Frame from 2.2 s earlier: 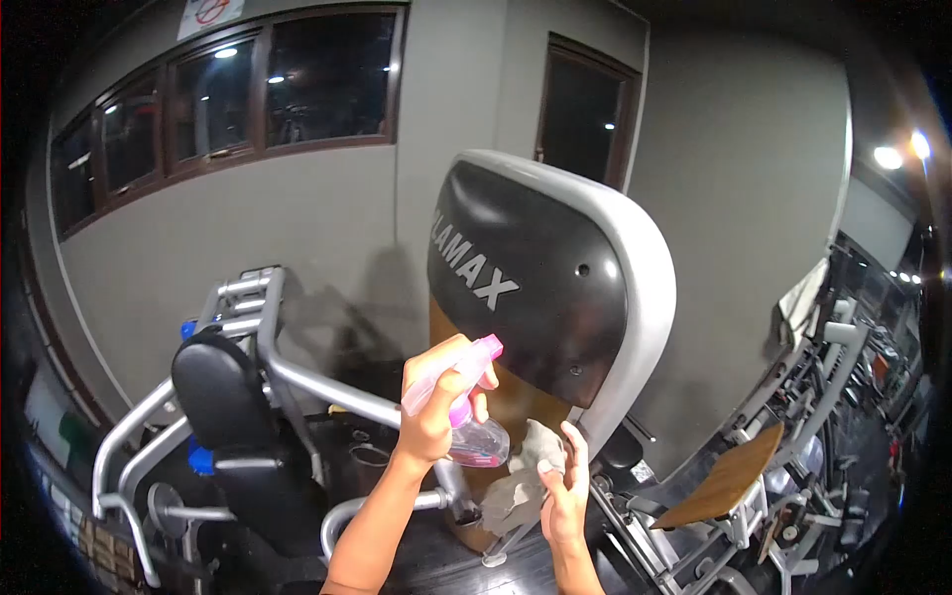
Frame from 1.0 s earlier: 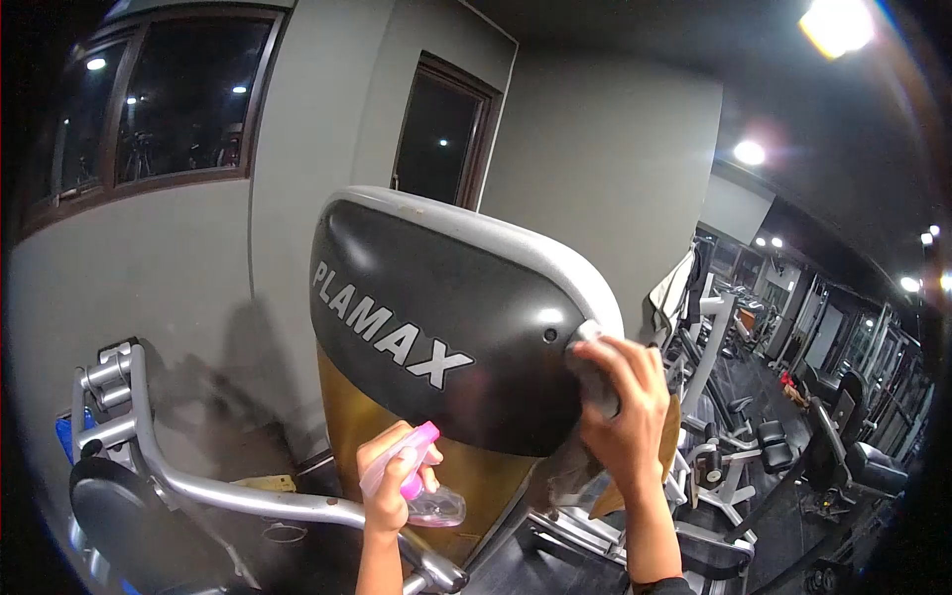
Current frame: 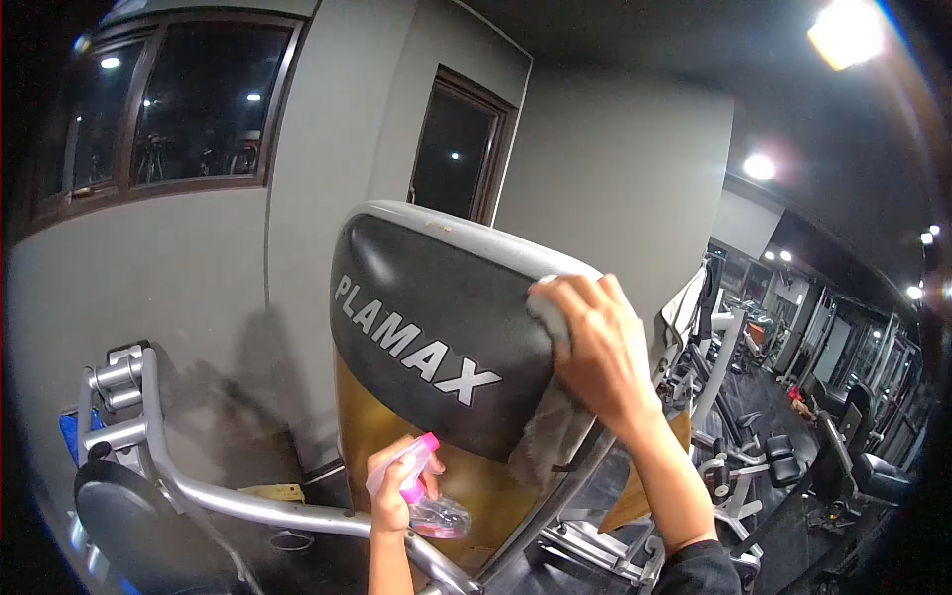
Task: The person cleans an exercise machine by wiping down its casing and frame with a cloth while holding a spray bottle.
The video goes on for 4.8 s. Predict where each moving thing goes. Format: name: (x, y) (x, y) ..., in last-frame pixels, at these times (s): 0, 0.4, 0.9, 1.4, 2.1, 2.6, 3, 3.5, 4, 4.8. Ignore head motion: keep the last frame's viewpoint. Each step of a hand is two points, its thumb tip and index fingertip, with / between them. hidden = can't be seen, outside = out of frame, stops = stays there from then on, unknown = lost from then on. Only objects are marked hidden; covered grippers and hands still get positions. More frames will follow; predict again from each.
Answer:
clear spray bottle with pink nozzle: (422, 495) (416, 493) (412, 492) (408, 492) (431, 495) (437, 498) (438, 498) (432, 496) (430, 496) (452, 503)
gray cleaning cloth: (552, 372) (509, 414) (493, 413) (494, 427) (549, 384) (542, 413) (581, 406) (547, 422) (583, 434) (570, 456)
left hand: (400, 457)/(432, 460) (394, 453)/(423, 462) (387, 451)/(420, 457) (385, 448)/(418, 451) (414, 454)/(444, 458) (428, 457)/(454, 462) (429, 458)/(456, 462) (418, 457)/(447, 460) (416, 457)/(445, 462) (448, 466)/(472, 466)
right hand: (562, 333)/(540, 293) (520, 407)/(493, 381) (507, 432)/(474, 400) (512, 452)/(479, 421) (563, 401)/(534, 364) (557, 437)/(531, 417) (587, 423)/(572, 388) (548, 445)/(535, 411) (581, 449)/(583, 416) (577, 472)/(566, 450)

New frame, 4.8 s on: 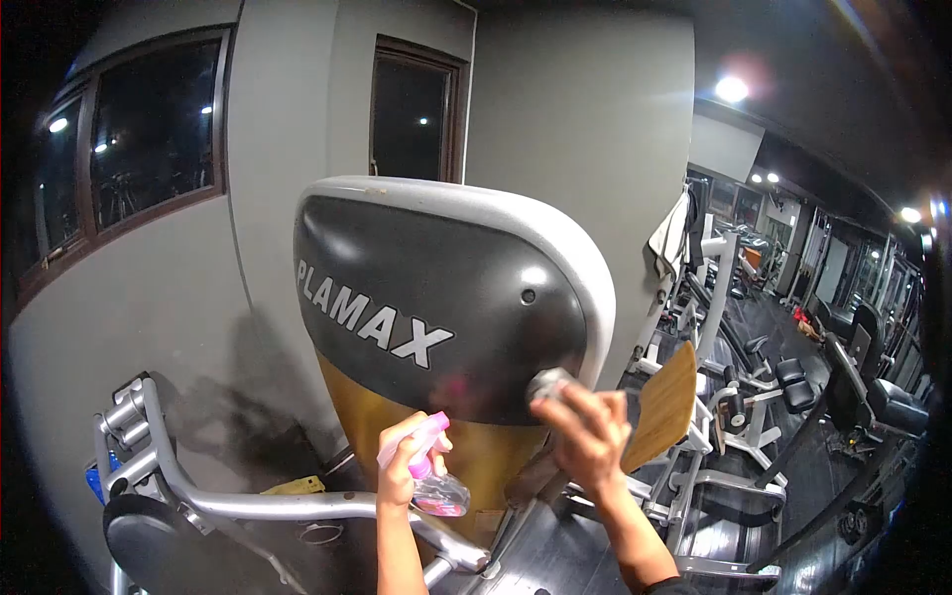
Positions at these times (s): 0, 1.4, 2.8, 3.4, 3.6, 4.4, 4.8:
clear spray bottle with pink nozzle: (428, 473) (481, 478) (572, 553) (572, 565) (568, 569) (568, 553) (572, 549)
gray cleaning cloth: (546, 409) (536, 485) (567, 438) (547, 463) (539, 477) (545, 487) (556, 456)
left hand: (416, 435)/(446, 431) (486, 450)/(499, 444) (552, 539)/(552, 534) (554, 553)/(549, 551) (550, 556)/(542, 555) (550, 538)/(546, 541) (557, 535)/(552, 537)
right hand: (559, 425)/(538, 403) (544, 491)/(519, 478) (556, 454)/(571, 430) (544, 477)/(552, 458) (537, 492)/(543, 476) (535, 494)/(550, 473) (553, 454)/(554, 439)

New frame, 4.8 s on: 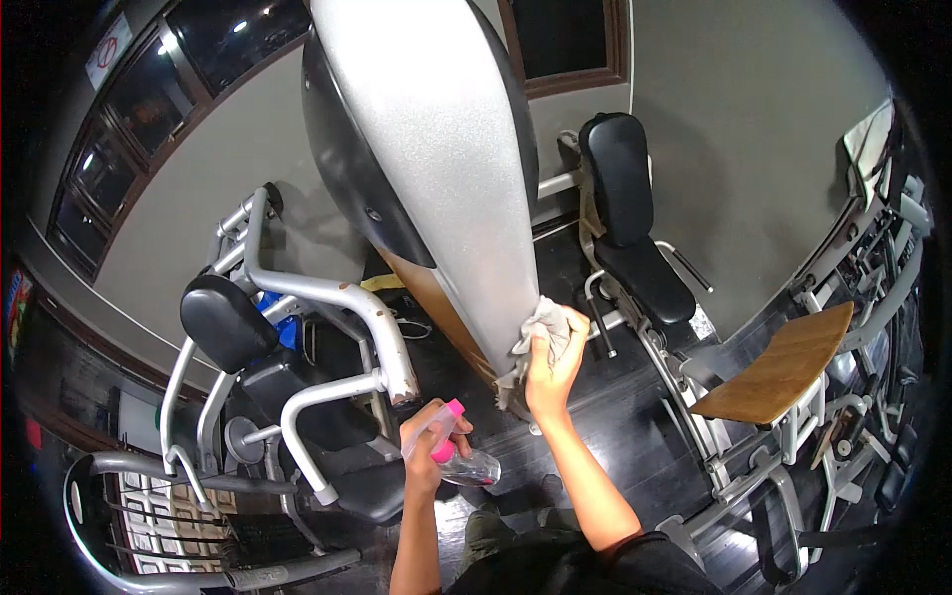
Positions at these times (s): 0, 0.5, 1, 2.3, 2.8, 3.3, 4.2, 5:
clear spray bottle with pink nozzle: (454, 455) (463, 446) (478, 428) (474, 445) (457, 440) (436, 445) (428, 448) (437, 452)
gray cleaning cloth: (541, 335) (543, 329) (551, 367) (546, 344) (502, 366) (497, 370) (490, 374) (511, 392)
left hand: (432, 425)/(461, 426) (443, 415)/(470, 418) (468, 391)/(485, 401) (461, 408)/(480, 418) (445, 405)/(463, 416) (432, 414)/(454, 426) (429, 419)/(446, 430) (442, 427)/(455, 437)
right hand: (535, 329)/(555, 310) (523, 336)/(551, 316) (534, 376)/(556, 357) (533, 341)/(547, 327) (495, 369)/(514, 350) (494, 385)/(486, 360) (488, 388)/(479, 364) (504, 399)/(516, 383)

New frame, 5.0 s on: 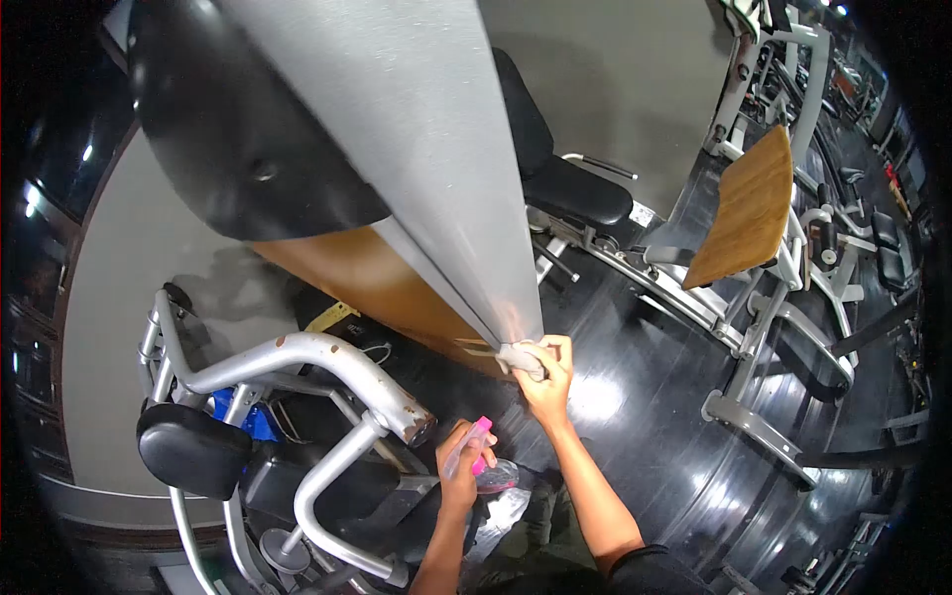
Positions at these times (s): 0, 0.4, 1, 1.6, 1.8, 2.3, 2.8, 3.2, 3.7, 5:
clear spray bottle with pink nozzle: (485, 466) (502, 453) (523, 441) (502, 431) (487, 445) (483, 461) (484, 460) (493, 461) (508, 455) (653, 348)
gray cleaning cloth: (519, 358) (542, 353) (543, 341) (529, 368) (517, 361) (511, 369) (524, 378) (530, 372) (541, 352) (704, 325)
left hand: (474, 437)/(491, 438) (486, 424)/(501, 429) (500, 415)/(513, 420) (481, 409)/(491, 414) (466, 424)/(480, 428) (467, 444)/(482, 446) (468, 441)/(484, 443) (477, 442)/(492, 446) (496, 438)/(509, 441) (659, 312)/(666, 309)
right hand: (515, 370)/(521, 346) (535, 346)/(542, 336) (541, 330)/(537, 327) (534, 353)/(543, 347) (508, 356)/(533, 341) (498, 373)/(499, 357) (517, 376)/(526, 363) (537, 360)/(543, 352) (550, 332)/(545, 325) (710, 317)/(703, 304)

